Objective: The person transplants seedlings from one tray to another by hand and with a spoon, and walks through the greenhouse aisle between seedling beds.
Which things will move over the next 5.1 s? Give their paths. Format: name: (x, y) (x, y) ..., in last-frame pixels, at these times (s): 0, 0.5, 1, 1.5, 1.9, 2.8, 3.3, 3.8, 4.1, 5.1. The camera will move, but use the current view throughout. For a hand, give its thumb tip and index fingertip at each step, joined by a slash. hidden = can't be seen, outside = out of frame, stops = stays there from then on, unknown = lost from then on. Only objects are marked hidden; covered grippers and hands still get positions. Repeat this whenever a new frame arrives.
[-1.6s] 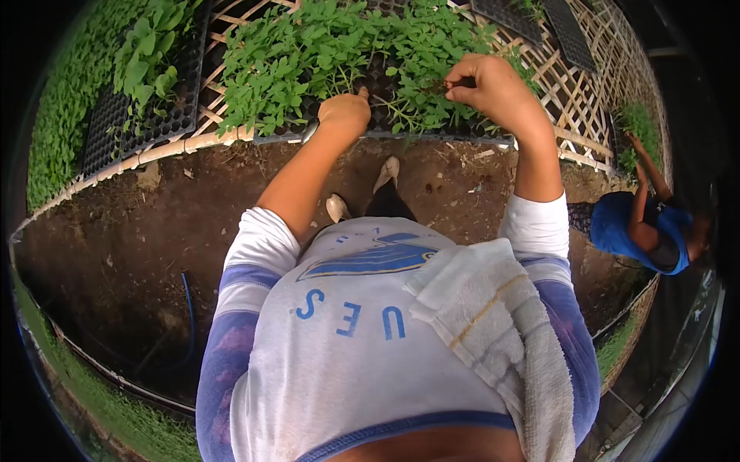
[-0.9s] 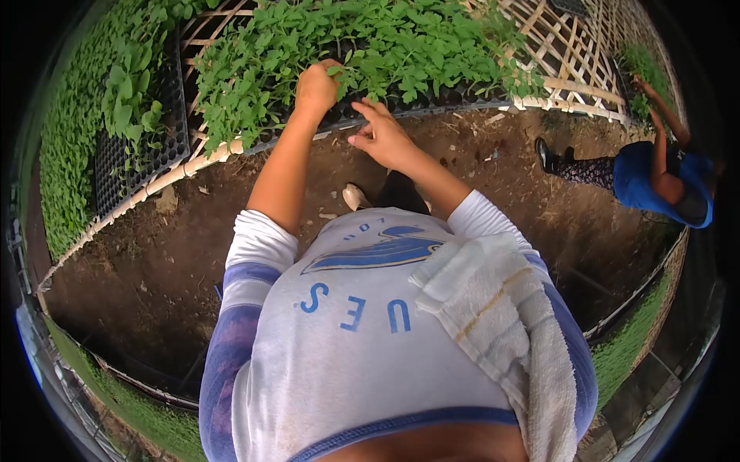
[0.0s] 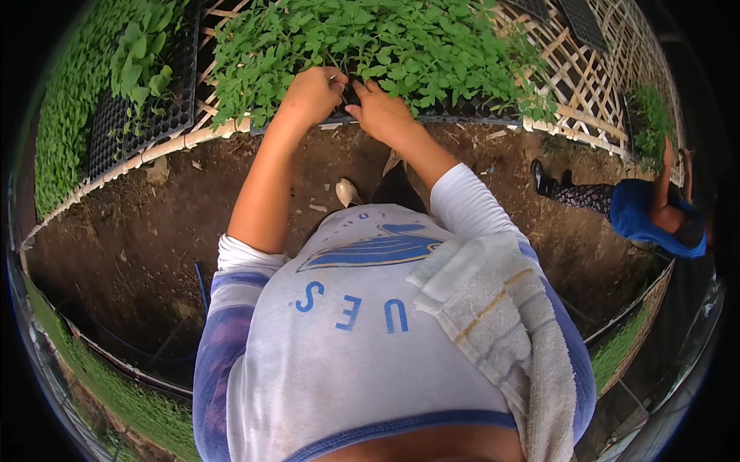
metal spoon: (334, 80) (270, 140) (220, 200) (168, 255) (157, 260) (179, 251) (258, 216) (292, 226) (311, 161) (288, 171)
left hand: (338, 87)/(342, 82) (314, 145)/(316, 137) (226, 177)/(231, 149) (153, 244)/(123, 220) (143, 249)/(113, 228) (163, 210)/(160, 190) (232, 149)/(227, 138) (297, 159)/(296, 160) (315, 152)/(311, 147) (283, 127)/(291, 127)
right hand: (354, 111)/(360, 84) (368, 128)/(370, 99) (527, 191)/(536, 159) (609, 280)/(643, 245) (617, 278)/(650, 243) (587, 102)/(581, 77) (463, 86)/(455, 55) (499, 59)/(502, 28) (389, 144)/(376, 128) (335, 123)/(335, 121)

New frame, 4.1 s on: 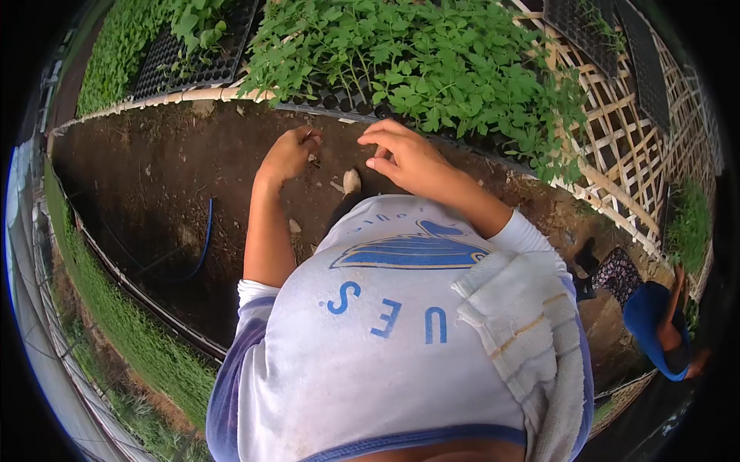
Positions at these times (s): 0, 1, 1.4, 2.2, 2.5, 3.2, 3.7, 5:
metal spoon: (311, 150) (293, 152) (285, 133) (346, 65) (350, 65) hidden hidden (335, 67)
small seedling with soil plug: hidden hidden hidden (357, 76) (356, 79) (350, 85) (324, 83) (337, 73)
left hand: (315, 143)/(317, 137) (299, 111)/(307, 112) (314, 109)/(325, 104) (348, 81)/(346, 72) (349, 77)/(348, 69) (346, 83)/(340, 77) (317, 65)/(317, 69) (338, 66)/(338, 66)
right hand: (374, 158)/(366, 139) (347, 120)/(349, 117) (351, 102)/(353, 104) (349, 105)/(353, 107) (348, 106)/(352, 108) (322, 136)/(334, 110) (324, 130)/(345, 102) (334, 130)/(347, 98)

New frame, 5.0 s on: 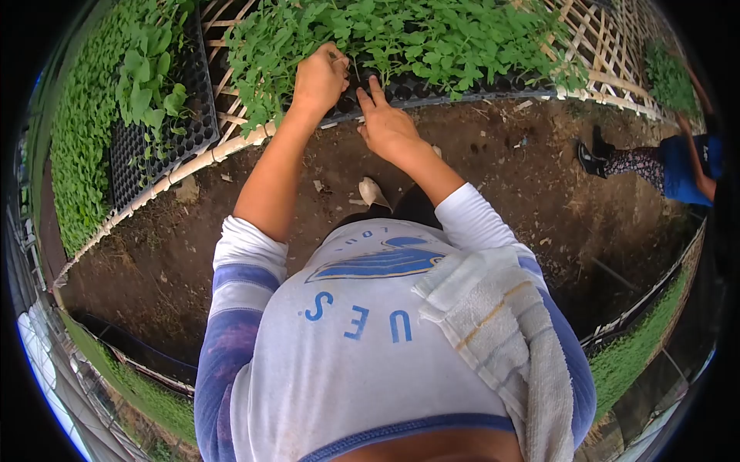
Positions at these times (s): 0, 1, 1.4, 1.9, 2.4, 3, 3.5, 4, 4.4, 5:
metal spoon: (341, 64) outside outside hidden hidden outside outside outside outside outside
small seedling with soil plug: (355, 64) outside outside outside outside stops
left hand: (345, 61)/(343, 62) outside outside outside outside outside outside outside outside outside
right hand: (367, 128)/(365, 92) (570, 97)/(571, 76) outside outside outside outside outside outside outside outside

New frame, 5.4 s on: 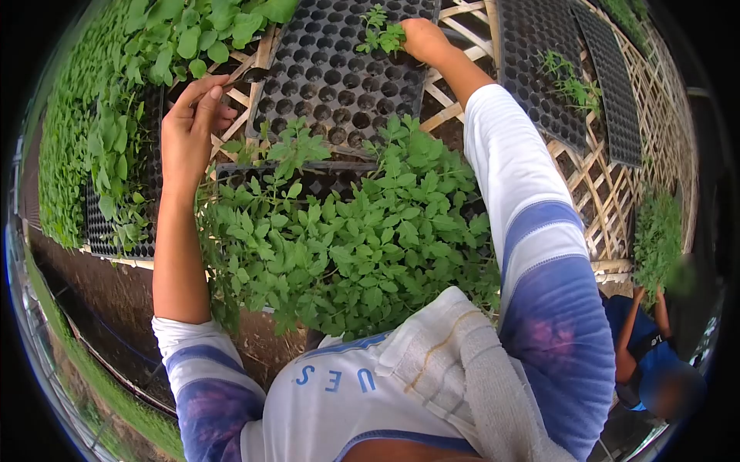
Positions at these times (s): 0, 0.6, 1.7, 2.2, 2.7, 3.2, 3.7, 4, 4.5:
metal spoon: (240, 77) (164, 156) hidden hidden hidden hidden hidden hidden (243, 371)
left hand: (217, 89)/(225, 80) (136, 175)/(145, 159) (241, 362)/(241, 353) (248, 303)/(246, 295) (241, 342)/(240, 335) (255, 332)/(254, 325) (247, 346)/(245, 340) (255, 339)/(253, 333) (240, 373)/(238, 370)
right hand: (397, 41)/(397, 33) (439, 45)/(427, 20) (273, 346)/(270, 332) (286, 338)/(280, 322) (291, 323)/(284, 313) (296, 313)/(282, 310) (295, 312)/(284, 316) (291, 314)/(282, 316) (280, 325)/(284, 315)

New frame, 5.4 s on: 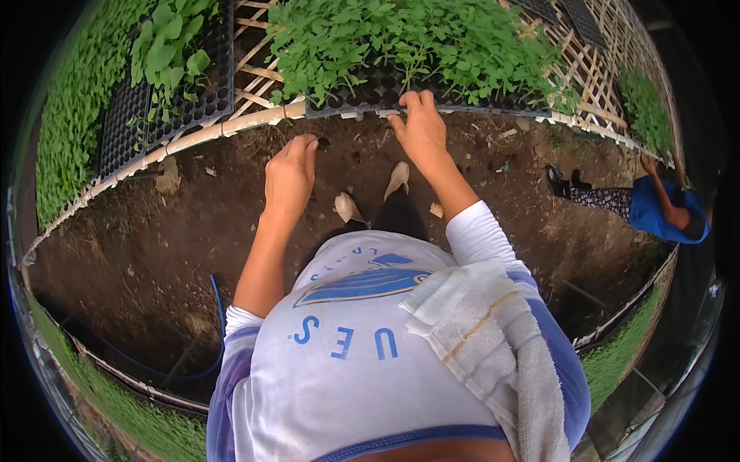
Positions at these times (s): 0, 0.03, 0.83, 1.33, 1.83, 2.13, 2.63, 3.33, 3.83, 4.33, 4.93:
metal spoon: (320, 142) (322, 142) (306, 156) (292, 161) (293, 172) (294, 178) (296, 189) (299, 190) (319, 187) hidden hidden
black tray full of leafy tomato seedlings: (414, 55) (414, 55) (414, 55) (426, 52) (410, 38) (411, 44) (423, 49) (420, 49) (428, 57) (435, 58) (438, 60)
left hand: (313, 144)/(310, 141) (315, 144)/(311, 141) (303, 150)/(299, 149) (286, 154)/(283, 155) (273, 165)/(267, 169) (275, 169)/(270, 172) (293, 156)/(288, 158) (297, 159)/(292, 161) (315, 163)/(309, 164) (333, 160)/(326, 161) (347, 160)/(340, 161)
right hand: (394, 115)/(404, 102) (397, 113)/(408, 101) (361, 131)/(361, 126) (373, 83)/(362, 92) (372, 100)/(364, 110) (368, 110)/(361, 117) (402, 104)/(392, 110) (402, 99)/(390, 102) (401, 112)/(393, 116) (453, 93)/(449, 95) (449, 97)/(445, 100)

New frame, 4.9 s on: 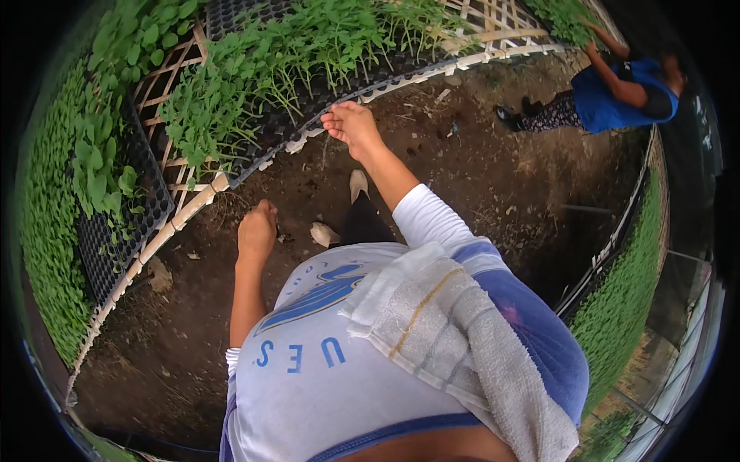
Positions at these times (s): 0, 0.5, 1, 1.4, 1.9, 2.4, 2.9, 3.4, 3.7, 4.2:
metal spoon: hidden hidden (345, 124) (364, 142) (333, 116) hidden hidden hidden hidden hidden
black tray full of leafy tomato seedlings: (306, 79) (308, 68) (289, 63) (279, 91) (281, 52) (265, 35) (346, 51) (333, 65) (316, 68) (316, 68)
left hand: (273, 210)/(269, 213) (294, 188)/(290, 189) (357, 127)/(355, 127) (347, 108)/(351, 115) (306, 84)/(308, 83) outside outside/(310, 0) outside (218, 111)/(227, 107) (251, 186)/(256, 183)
right hand: (334, 107)/(332, 111) (354, 128)/(351, 132) outside/(269, 2) (276, 30)/(266, 33) outside outside (369, 74)/(370, 81) (391, 91)/(391, 82) (391, 86)/(395, 76) (389, 85)/(390, 76)

